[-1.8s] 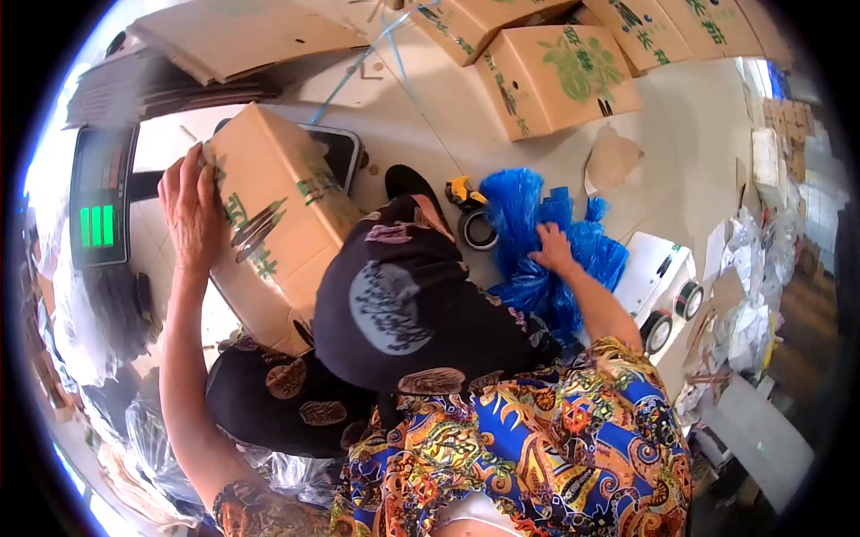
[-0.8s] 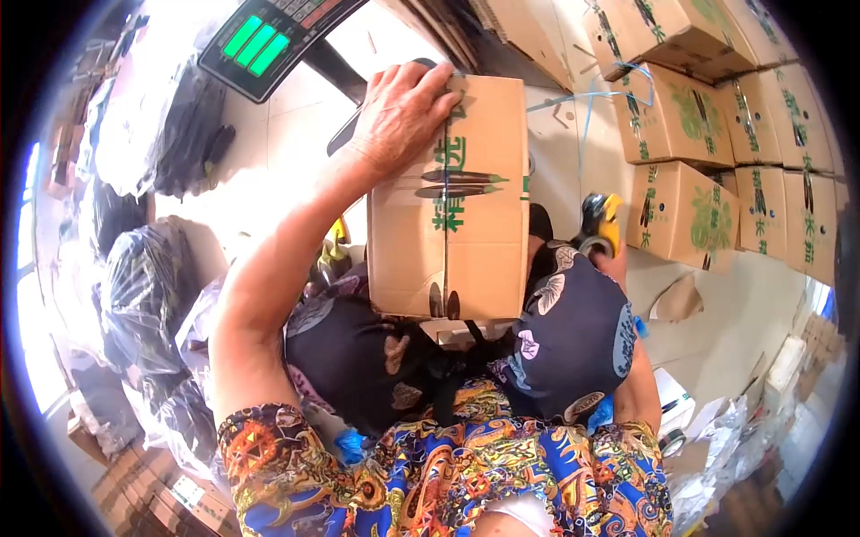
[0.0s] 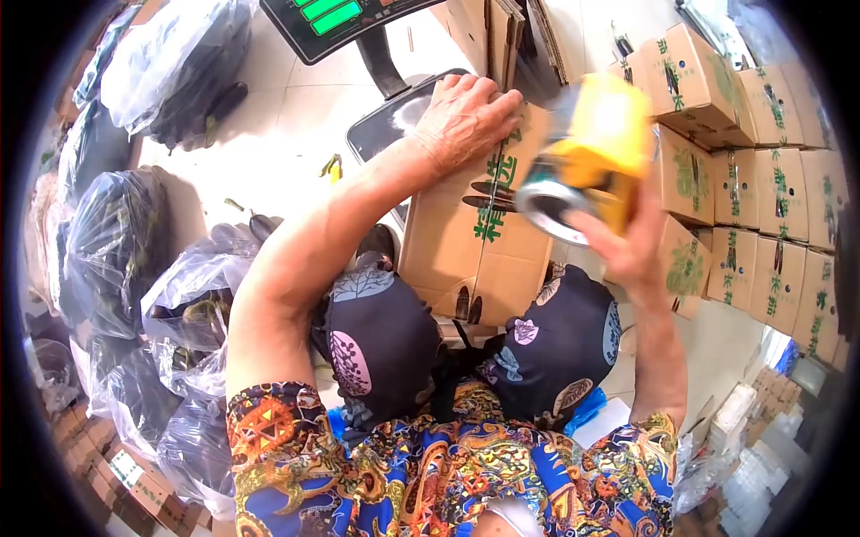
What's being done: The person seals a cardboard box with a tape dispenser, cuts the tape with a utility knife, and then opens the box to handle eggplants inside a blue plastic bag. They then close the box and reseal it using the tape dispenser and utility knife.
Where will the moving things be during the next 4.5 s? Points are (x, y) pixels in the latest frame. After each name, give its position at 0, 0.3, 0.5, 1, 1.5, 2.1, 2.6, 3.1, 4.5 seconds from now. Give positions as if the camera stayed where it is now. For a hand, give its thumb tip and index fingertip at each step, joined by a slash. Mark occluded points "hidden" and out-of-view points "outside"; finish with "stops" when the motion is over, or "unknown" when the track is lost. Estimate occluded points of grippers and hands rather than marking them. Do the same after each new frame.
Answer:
cardboard box with green print: (481, 222) (480, 224) (480, 224) (480, 224) (480, 224) (480, 224) (480, 224) (488, 204) (480, 211)
yellow tape dispenser: (586, 161) (504, 163) (491, 168) (433, 167) (417, 170) (382, 171) (435, 198) (460, 197) (613, 238)
left hand: (503, 127)/(510, 112) (476, 86)/(477, 71) (425, 115)/(455, 146) (422, 154)/(438, 167) (423, 165)/(436, 153) (395, 153)/(411, 161) (327, 174)/(332, 192) (418, 182)/(411, 193) (510, 130)/(519, 101)
right hand: (567, 214)/(596, 155) (520, 211)/(548, 152) (520, 219)/(543, 159) (499, 212)/(510, 147) (494, 213)/(502, 149) (478, 215)/(485, 143) (526, 237)/(527, 175) (538, 241)/(539, 183) (619, 265)/(629, 223)

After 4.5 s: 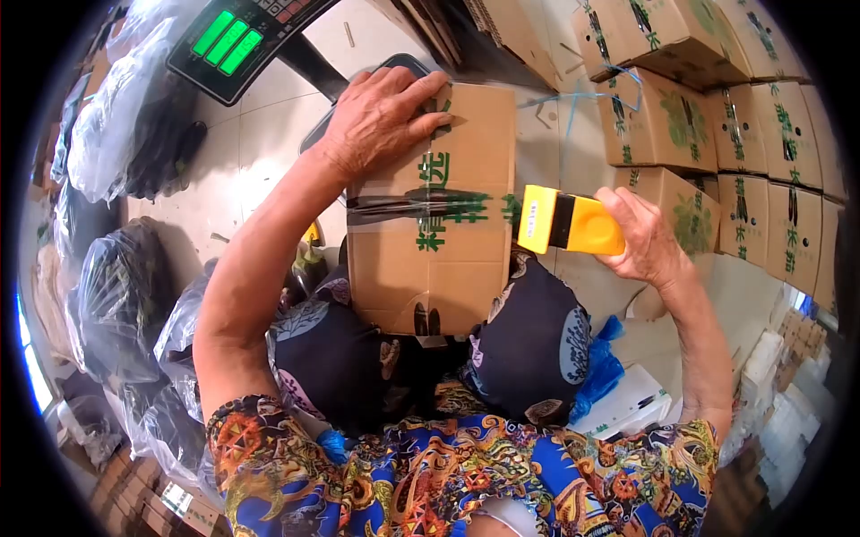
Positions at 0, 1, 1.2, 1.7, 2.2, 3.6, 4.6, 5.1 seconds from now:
cardboard box with green print: (431, 208) (427, 201) (424, 185) (437, 173) (443, 187) (443, 187) (414, 184) (425, 184)
yellow tape dispenser: (571, 223) (524, 191) (612, 172) (580, 151) (525, 135) (464, 157) (472, 163) (547, 180)
left hand: (436, 117)/(442, 81) (418, 108)/(412, 79) (339, 135)/(335, 119) (327, 175)/(293, 144) (355, 131)/(389, 145) (293, 196)/(302, 203) (285, 126)/(308, 116) (348, 116)/(318, 96)
right hand: (598, 244)/(600, 195) (549, 216)/(556, 191) (615, 183)/(625, 172) (591, 212)/(596, 148) (504, 210)/(513, 118) (422, 201)/(405, 134) (439, 202)/(420, 140) (581, 209)/(568, 144)

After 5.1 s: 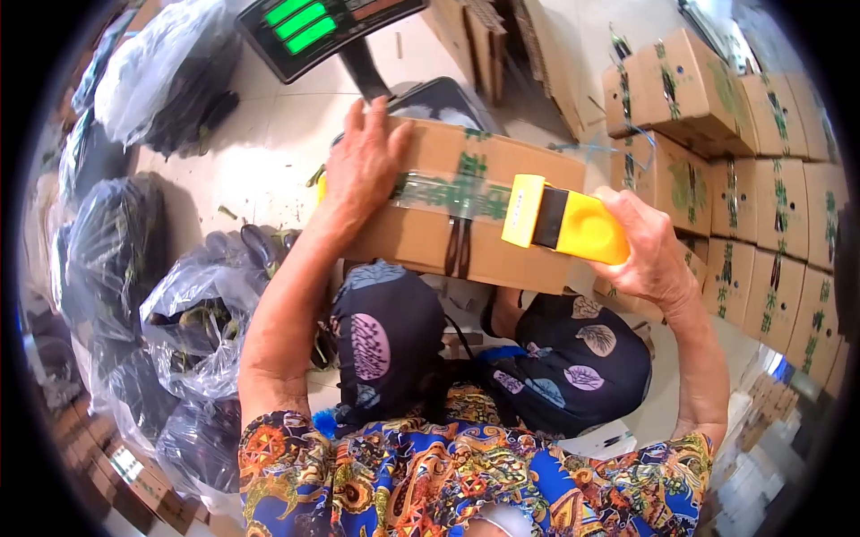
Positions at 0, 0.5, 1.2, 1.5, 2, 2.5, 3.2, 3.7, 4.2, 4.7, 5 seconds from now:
cardboard box with green print: (457, 204) (467, 204) (458, 215) (460, 216) (458, 212) (458, 213) (438, 213) (435, 201) (427, 202) stops
yellow tape dispenser: (564, 222) (597, 240) (555, 272) (545, 248) (571, 258) (580, 264) stops
cardboard box with green print: (679, 268) (679, 268) (679, 268) (679, 268) (679, 268) (679, 268) (679, 268) (679, 268) (674, 294) (661, 359) (653, 353)
left hand: (406, 126)/(379, 99) (401, 126)/(379, 102) (399, 123)/(389, 102) (403, 126)/(394, 102) (343, 101)/(362, 96) (292, 181)/(319, 178) (363, 131)/(369, 114) (347, 167)/(349, 132) (593, 197)/(619, 172) (592, 241)/(612, 224) (574, 159)/(588, 135)
right hand: (595, 251)/(598, 196) (615, 259)/(628, 222) (581, 285)/(588, 270) (577, 254)/(580, 235) (573, 263)/(585, 245) (590, 233)/(589, 229) (555, 275)/(560, 265) (640, 256)/(664, 243) (641, 254)/(660, 246) (629, 349)/(662, 334) (634, 358)/(664, 352)

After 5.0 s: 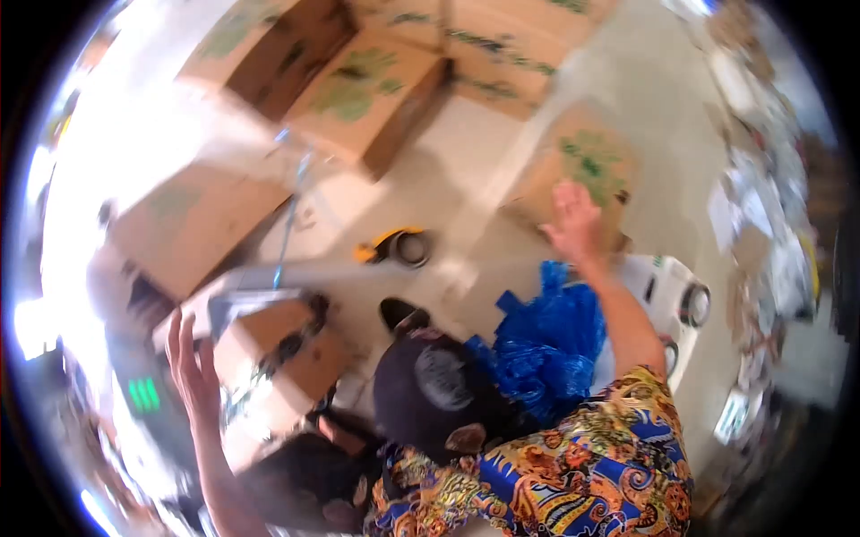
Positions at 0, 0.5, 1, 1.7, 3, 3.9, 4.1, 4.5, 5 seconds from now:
cardboard box with green print: (275, 373) (275, 373) (277, 377) (302, 336) (576, 150) stops
cardboard box with green print: (365, 97) (365, 97) (365, 97) (365, 97) (365, 97) (356, 99) (357, 100) (318, 163) (280, 310)
left hand: (201, 339)/(189, 316) (206, 381)/(194, 365) (210, 391)/(192, 375) (208, 359)/(215, 354) (457, 162)/(443, 145) (329, 151)/(329, 145) (332, 151)/(332, 154) (272, 194)/(287, 215) (205, 350)/(219, 363)
right hand: (549, 227)/(559, 186) (272, 335)/(261, 295) (243, 353)/(214, 332) (368, 290)/(362, 302) (646, 245)/(638, 242) (443, 206)/(443, 208) (447, 187)/(448, 189) (436, 96)/(446, 106) (316, 227)/(329, 212)

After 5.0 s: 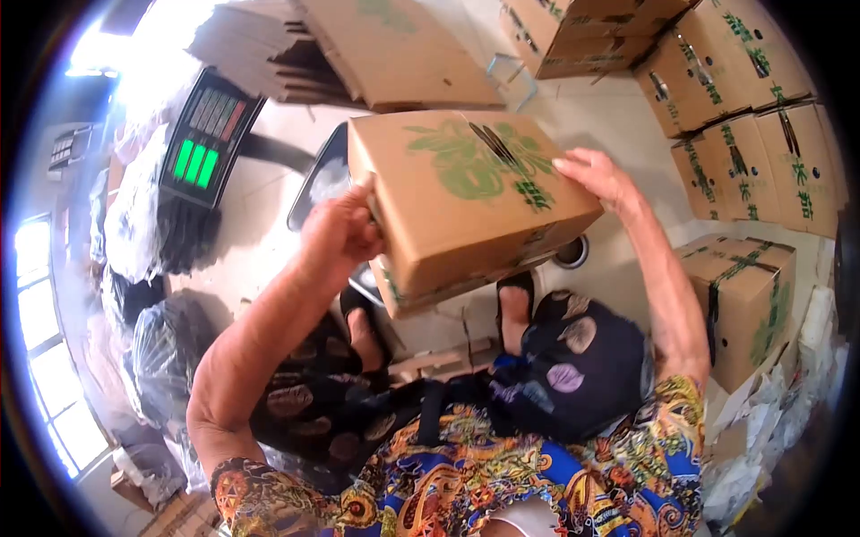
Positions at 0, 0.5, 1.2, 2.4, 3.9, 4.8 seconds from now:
cardboard box with green print: (470, 201) (378, 286) (324, 227) (313, 264) (330, 260) (314, 267)
yellow utility knife: hidden hidden hidden (317, 256) (286, 283) (270, 264)
left hand: (361, 175)/(370, 202) (278, 299)/(298, 296) (245, 243)/(279, 236) (314, 268)/(301, 268) (252, 309)/(243, 280) (182, 279)/(204, 250)
right hand: (556, 164)/(560, 159) (443, 230)/(461, 182) (377, 168)/(410, 178) (379, 312)/(365, 263) (376, 316)/(330, 299) (217, 313)/(230, 284)

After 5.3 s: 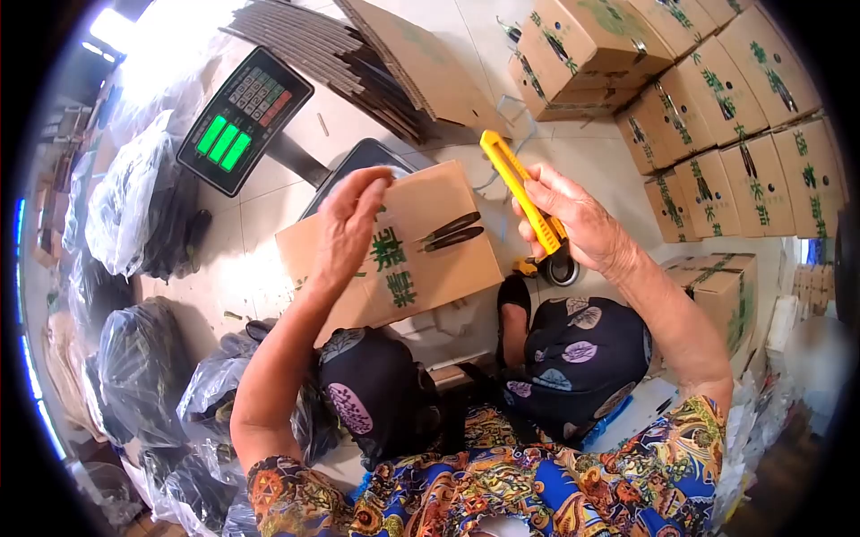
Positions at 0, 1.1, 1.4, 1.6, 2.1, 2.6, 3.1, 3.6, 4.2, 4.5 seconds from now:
cardboard box with green print: (396, 248) (412, 242) (414, 242) (415, 244) (414, 244) (397, 250) stops
yellow utility knife: (521, 192) (513, 221) (512, 223) (518, 224) (556, 253) (429, 182) (389, 220) (432, 234) (336, 267) (315, 269)
left hand: (379, 183)/(389, 174) (368, 199)/(363, 185) (368, 198)/(363, 185) (369, 197)/(364, 184) (365, 192)/(360, 181) (386, 125)/(420, 135) (391, 224)/(402, 205) (419, 245)/(438, 222) (414, 255)/(442, 219) (391, 256)/(425, 226)
right hand: (530, 179)/(513, 190) (518, 219)/(513, 227) (520, 227)/(514, 232) (529, 232)/(522, 230) (568, 255)/(563, 266) (459, 183)/(441, 214) (487, 252)/(493, 236) (473, 240)/(482, 236) stops

